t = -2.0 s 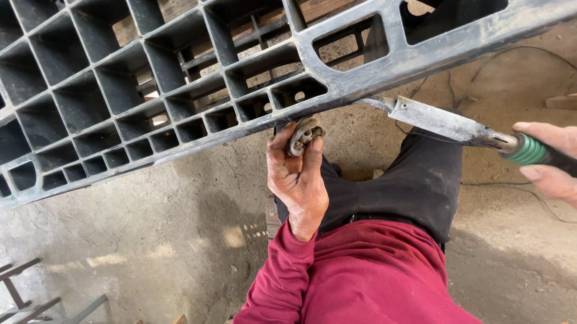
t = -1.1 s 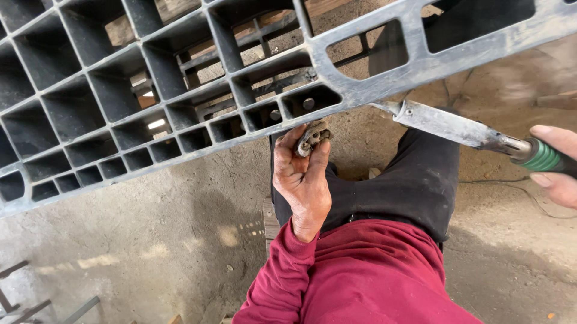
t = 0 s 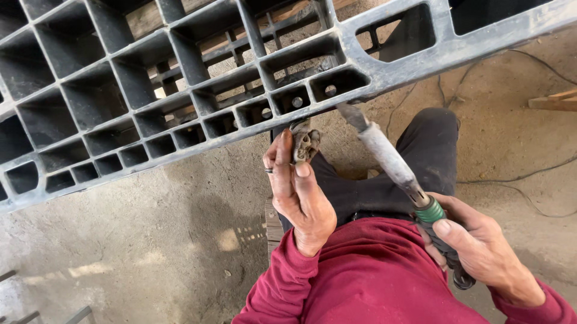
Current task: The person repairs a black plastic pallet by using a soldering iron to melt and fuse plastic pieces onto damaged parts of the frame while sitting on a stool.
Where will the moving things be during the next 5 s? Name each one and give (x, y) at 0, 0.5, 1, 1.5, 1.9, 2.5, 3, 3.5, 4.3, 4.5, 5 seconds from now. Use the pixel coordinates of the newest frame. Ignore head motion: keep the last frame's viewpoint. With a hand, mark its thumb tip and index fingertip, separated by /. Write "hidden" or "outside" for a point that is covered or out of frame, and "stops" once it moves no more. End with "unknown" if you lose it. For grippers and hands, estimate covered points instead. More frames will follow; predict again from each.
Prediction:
soldering iron with green and black handle: (411, 187) (425, 210) (437, 209) (439, 197) (440, 180) (427, 179) (445, 189) (457, 189) (459, 187) stops
dirty wadded rag: (305, 144) (315, 124) (326, 135) (318, 122) (371, 156) (342, 147) (430, 225) (459, 230) (466, 227) (466, 227) (469, 223)
left hand: (308, 160)/(292, 136) (331, 139)/(322, 133) (340, 144)/(339, 132) (330, 130)/(328, 119) (369, 151)/(366, 140) (339, 147)/(341, 133) (439, 223)/(446, 209) (475, 229)/(480, 219) (478, 231)/(483, 222) stops
right hand: (440, 225)/(423, 203) (438, 250)/(429, 221) (448, 247)/(438, 218) (453, 235)/(443, 207) (457, 220)/(453, 191) (448, 218)/(443, 190) (464, 232)/(476, 191) (498, 227)/(505, 193) (510, 227)/(513, 191) (509, 226)/(515, 195) (504, 227)/(506, 197)

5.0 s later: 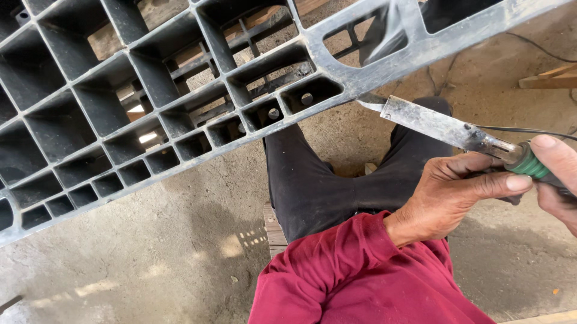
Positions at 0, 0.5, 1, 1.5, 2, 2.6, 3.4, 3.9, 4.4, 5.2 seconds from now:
soldering iron with green and black handle: (479, 141) (435, 171) (386, 167) (387, 169) (391, 177) (419, 176) (407, 185) (415, 178) (458, 152) (443, 165)
dirty wadded rag: (494, 180) (410, 185) (373, 184) (372, 188) (377, 197) (402, 192) (391, 205) (397, 199) (438, 171) (422, 183)
left hand: (506, 188)/(511, 181) (441, 200)/(425, 180) (398, 194)/(388, 179) (399, 194)/(388, 179) (403, 202)/(394, 186) (432, 206)/(426, 191) (420, 224)/(408, 202) (424, 214)/(421, 192) (473, 186)/(471, 171) (451, 198)/(449, 182)
right hand: (527, 182)/(528, 149) (440, 209)/(443, 179) (393, 197)/(388, 172) (391, 200)/(386, 176) (396, 206)/(393, 181) (435, 213)/(435, 181) (425, 238)/(415, 206) (429, 224)/(432, 190) (480, 195)/(482, 160) (467, 208)/(465, 167)

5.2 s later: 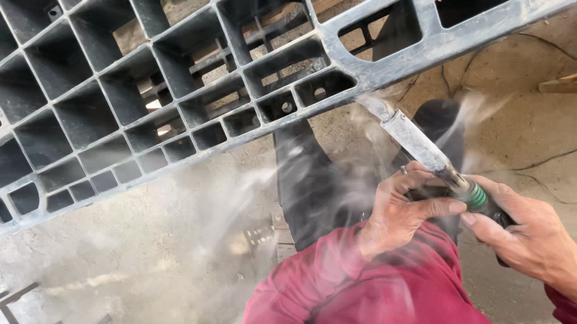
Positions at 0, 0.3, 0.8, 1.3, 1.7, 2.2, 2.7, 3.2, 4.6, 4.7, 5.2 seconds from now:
soldering iron with green and black handle: (448, 175) (449, 177) (447, 182) (445, 192) (447, 191) (433, 188) (463, 170) (455, 173) (437, 161) (440, 161) (477, 128)
dirty wadded rag: (426, 193) (425, 197) (424, 203) (422, 211) (424, 210) (413, 207) (443, 194) (434, 197) (417, 187) (419, 186) (456, 150)
left hand: (454, 209)/(453, 192) (458, 213)/(456, 196) (459, 219)/(456, 202) (459, 225)/(448, 210) (454, 222)/(454, 209) (447, 220)/(440, 200) (475, 209)/(468, 196) (471, 213)/(466, 195) (448, 198)/(445, 186) (451, 198)/(449, 185) (493, 165)/(491, 150)
right hand: (469, 219)/(470, 178) (469, 224)/(467, 185) (468, 232)/(467, 194) (463, 239)/(458, 207) (456, 240)/(462, 201) (444, 237)/(440, 201) (478, 216)/(481, 177) (479, 209)/(478, 166) (461, 212)/(462, 166) (462, 210)/(469, 164) (509, 159)/(505, 120)

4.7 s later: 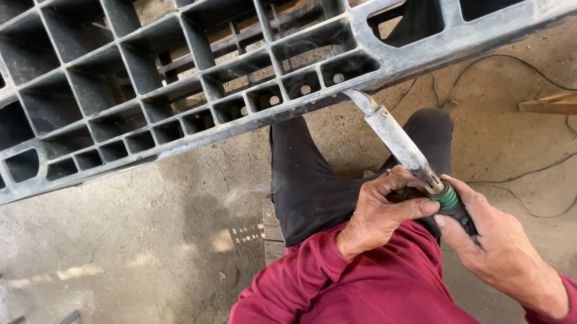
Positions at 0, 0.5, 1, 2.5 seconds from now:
soldering iron with green and black handle: (424, 173) (460, 146) (476, 149) (434, 184)
dirty wadded rag: (403, 193) (439, 163) (455, 161) (393, 194)
left hand: (431, 207)/(431, 195) (472, 180)/(471, 166) (483, 176)/(485, 160) (417, 205)/(408, 186)
right hand: (441, 221)/(450, 179) (487, 180)/(485, 144) (507, 177)/(503, 137) (460, 221)/(454, 184)

